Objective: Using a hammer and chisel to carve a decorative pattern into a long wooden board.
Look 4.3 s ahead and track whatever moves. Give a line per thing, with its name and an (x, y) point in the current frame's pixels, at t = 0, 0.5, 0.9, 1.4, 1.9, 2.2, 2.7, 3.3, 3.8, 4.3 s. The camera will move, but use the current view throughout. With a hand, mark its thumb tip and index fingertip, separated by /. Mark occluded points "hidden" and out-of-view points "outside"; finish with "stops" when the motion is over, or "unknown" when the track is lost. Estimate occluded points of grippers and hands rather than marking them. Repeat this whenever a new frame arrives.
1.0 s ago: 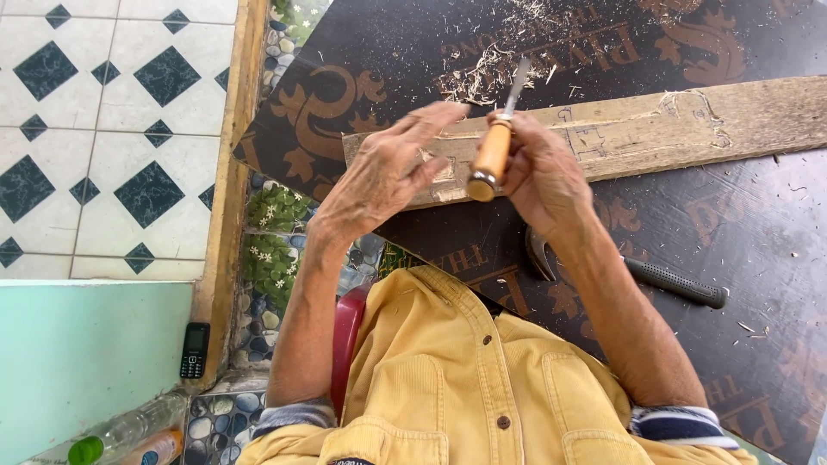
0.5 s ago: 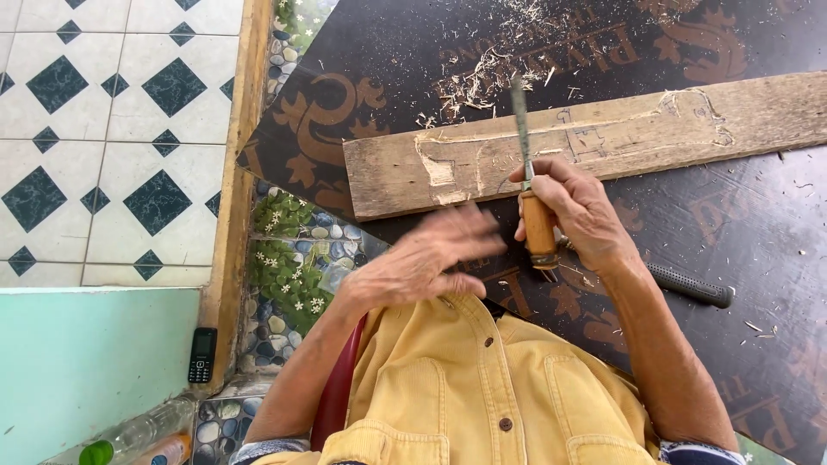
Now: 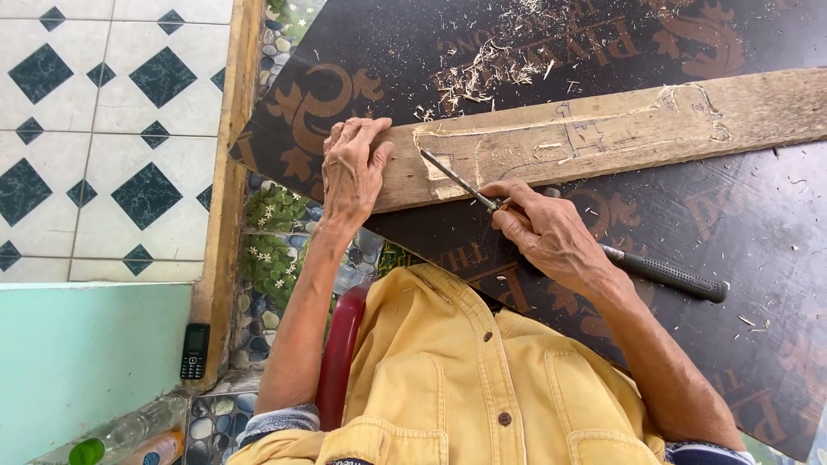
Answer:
wood chisel with orange handle: (483, 200) (470, 212) (469, 222) (468, 220) (470, 227) (468, 223) (467, 215) (464, 213) (483, 223) (495, 214)
right hand: (497, 215)/(486, 191) (485, 229)/(471, 202) (480, 242)/(468, 215) (479, 243)/(468, 217) (479, 246)/(469, 218) (474, 242)/(465, 213) (474, 238)/(463, 208) (472, 233)/(462, 205) (494, 244)/(488, 210) (501, 233)/(493, 200)

